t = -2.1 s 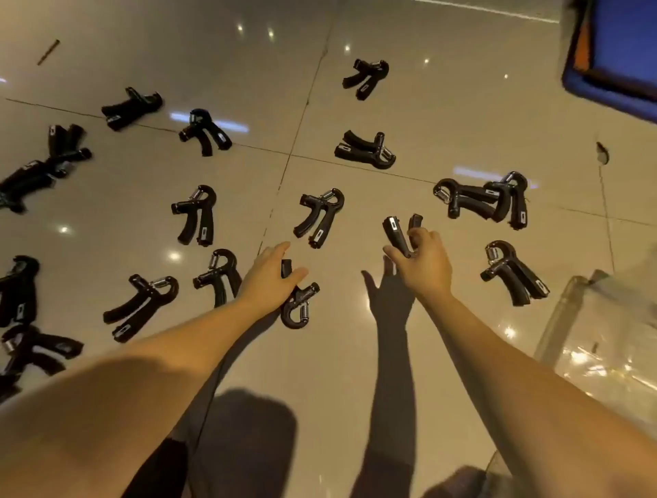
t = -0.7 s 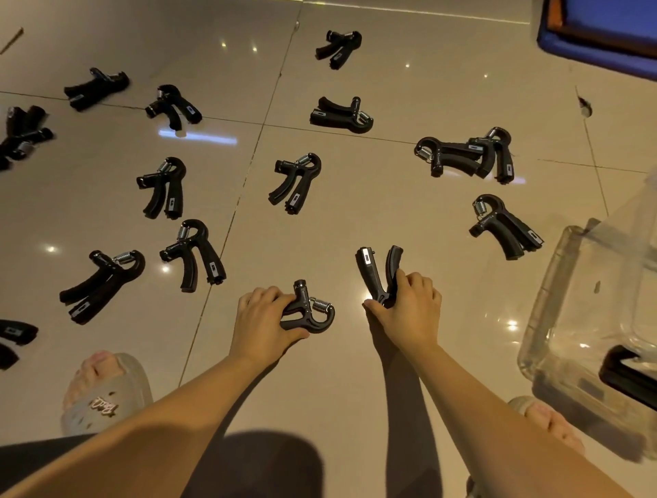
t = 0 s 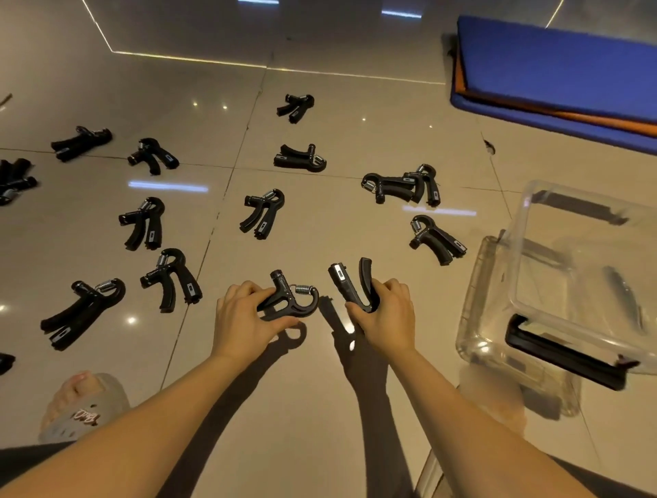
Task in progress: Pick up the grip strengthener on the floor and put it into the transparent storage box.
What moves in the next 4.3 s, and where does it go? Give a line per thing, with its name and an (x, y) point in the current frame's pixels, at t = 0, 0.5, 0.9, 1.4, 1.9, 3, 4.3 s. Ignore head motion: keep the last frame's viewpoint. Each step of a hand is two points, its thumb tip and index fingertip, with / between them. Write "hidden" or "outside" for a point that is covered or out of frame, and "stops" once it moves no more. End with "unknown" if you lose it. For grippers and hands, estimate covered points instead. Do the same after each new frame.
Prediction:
black grip strengthener: (285, 299) (448, 167) (546, 193) (536, 251) (525, 261) (479, 330) (469, 329)
black grip strengthener: (357, 289) outside outside outside outside outside (653, 175)
left hand: (299, 317)/(278, 291) (504, 195)/(463, 142) (610, 216)/(585, 163) (587, 259)/(562, 222) (573, 260)/(556, 229) (506, 322)/(501, 305) (591, 187)/(614, 169)
right hand: (346, 302)/(364, 295) (614, 137)/(645, 138) outside outside (626, 242)/(628, 247) (633, 227)/(643, 226) (604, 198)/(623, 179)

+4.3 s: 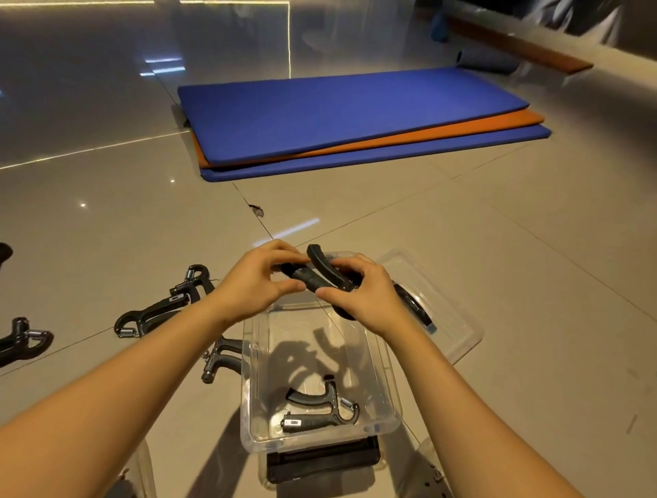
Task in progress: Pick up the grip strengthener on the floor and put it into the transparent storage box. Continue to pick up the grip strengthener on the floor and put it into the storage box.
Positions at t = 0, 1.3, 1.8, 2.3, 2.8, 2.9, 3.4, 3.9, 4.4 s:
black grip strengthener: (326, 277) (325, 292) (326, 322) (323, 362) (317, 361) (319, 360) (314, 359) stops
left hand: (304, 283)/(312, 258) (327, 313)/(314, 265) (323, 339)/(317, 308) (316, 368)/(314, 342) (302, 364)/(305, 345) (306, 365)/(307, 344) (310, 314)/(308, 288) (156, 328)/(148, 323) (153, 359)/(130, 331)
right hand: (319, 290)/(325, 262) (347, 274)/(346, 269) (362, 289)/(366, 275) (365, 291)/(368, 274) (364, 291)/(368, 275) (364, 292)/(367, 276) (363, 283)/(368, 273) (188, 301)/(196, 279) (204, 381)/(218, 331)

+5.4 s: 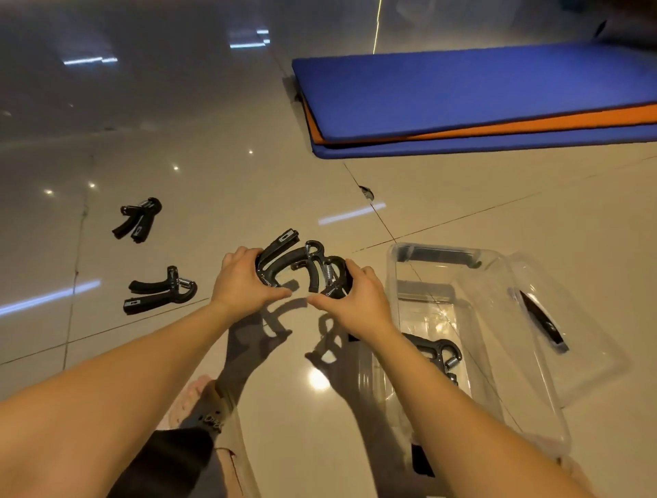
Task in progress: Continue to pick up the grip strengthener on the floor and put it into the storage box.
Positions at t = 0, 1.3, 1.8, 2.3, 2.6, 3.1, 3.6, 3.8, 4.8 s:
black grip strengthener: (278, 260) (454, 301) (435, 311) (432, 313) (422, 311) (414, 311) (411, 311) (417, 310) (452, 298)
black grip strengthener: (337, 281) (554, 283) (540, 274) (540, 271) (532, 270) (530, 271) (531, 270) (533, 270) (413, 303)
left hand: (294, 290)/(264, 251) (455, 332)/(451, 279) (437, 336)/(432, 297) (433, 341)/(431, 290) (428, 333)/(402, 299) (424, 333)/(392, 293) (422, 331)/(390, 294) (431, 326)/(396, 290) (386, 269)/(381, 249)
right hand: (305, 293)/(338, 260) (514, 285)/(540, 265) (505, 276)/(541, 259) (500, 275)/(539, 258) (494, 275)/(533, 257) (493, 275)/(531, 258) (492, 276)/(529, 258) (494, 276)/(532, 256) (404, 327)/(405, 294)

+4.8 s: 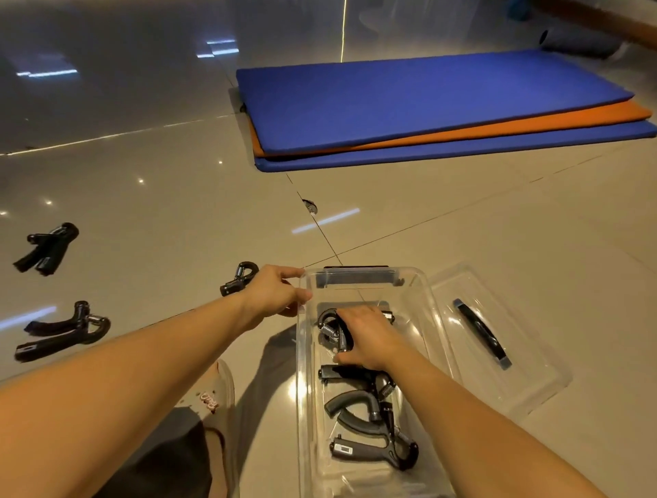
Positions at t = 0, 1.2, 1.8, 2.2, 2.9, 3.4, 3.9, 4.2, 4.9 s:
black grip strengthener: (340, 331) (355, 330) hidden hidden hidden hidden (364, 335) stops
black grip strengthener: (68, 332) (68, 332) (77, 329) (82, 327) (122, 315) (170, 266) (281, 235) (332, 251) (389, 343)
black grip strengthener: (241, 277) (241, 277) (241, 277) (240, 277) (226, 284) (240, 244) (370, 227) (405, 265) (457, 311)
left hand: (307, 296)/(306, 272) (323, 283)/(323, 263) (172, 266)/(160, 255) (101, 338)/(57, 309) (127, 326)/(108, 322) (177, 278)/(163, 271) (288, 258)/(271, 198) (329, 277)/(328, 198) (383, 367)/(388, 292)
right hand: (333, 357)/(337, 319) (349, 350)/(356, 309) (233, 257)/(249, 231) (215, 297)/(244, 264) (203, 302)/(234, 272) (213, 264)/(245, 226) (339, 249)/(369, 203) (373, 294)/(401, 234) (428, 327)/(460, 282)

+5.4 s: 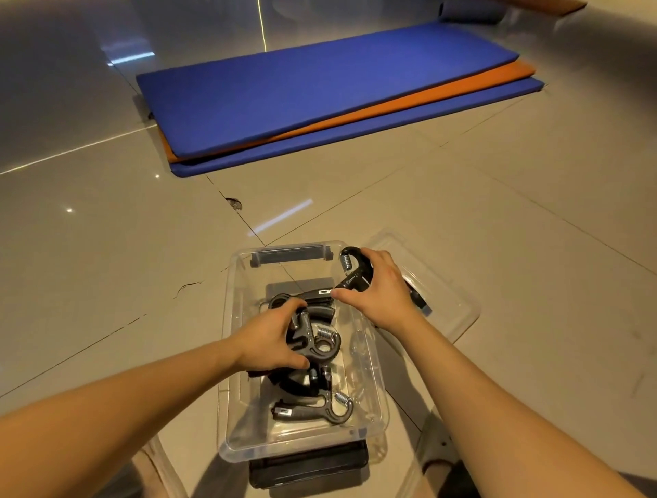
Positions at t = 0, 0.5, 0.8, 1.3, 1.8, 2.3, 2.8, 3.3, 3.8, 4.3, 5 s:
black grip strengthener: (311, 338) (329, 392) (327, 395) (325, 397) (311, 405) stops
black grip strengthener: (357, 271) (358, 270) (357, 269) (355, 269) (352, 270) (326, 240) (314, 237) (304, 281) (310, 315) (310, 352) (309, 355)
left hand: (311, 364)/(310, 302) (327, 411)/(331, 346) (328, 425)/(329, 357) (324, 423)/(327, 358) (317, 388)/(313, 331) (333, 284)/(327, 247) (318, 279)/(307, 245) (291, 304)/(286, 263) (299, 329)/(291, 305) (293, 364)/(295, 337) (295, 368)/(292, 347)
right hand: (331, 288)/(355, 247) (331, 289)/(357, 247) (331, 288)/(358, 246) (329, 287)/(359, 245) (325, 290)/(353, 244) (301, 241)/(337, 187) (333, 209)/(353, 180) (307, 314)/(323, 248) (319, 310)/(336, 267) (350, 295)/(354, 272) (351, 296)/(353, 272)

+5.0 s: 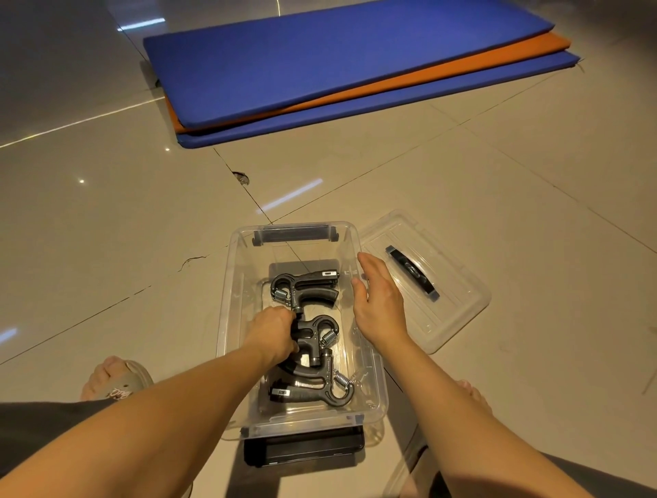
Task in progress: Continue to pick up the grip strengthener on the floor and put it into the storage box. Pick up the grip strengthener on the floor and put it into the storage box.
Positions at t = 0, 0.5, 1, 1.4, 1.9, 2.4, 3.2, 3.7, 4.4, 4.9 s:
left hand: (296, 346)/(295, 326) (296, 305)/(282, 272) (54, 331)/(42, 289) unknown
right hand: (356, 277)/(361, 253) (355, 277)/(360, 254) (230, 277)/(224, 254) outside outside outside outside outside outside outside

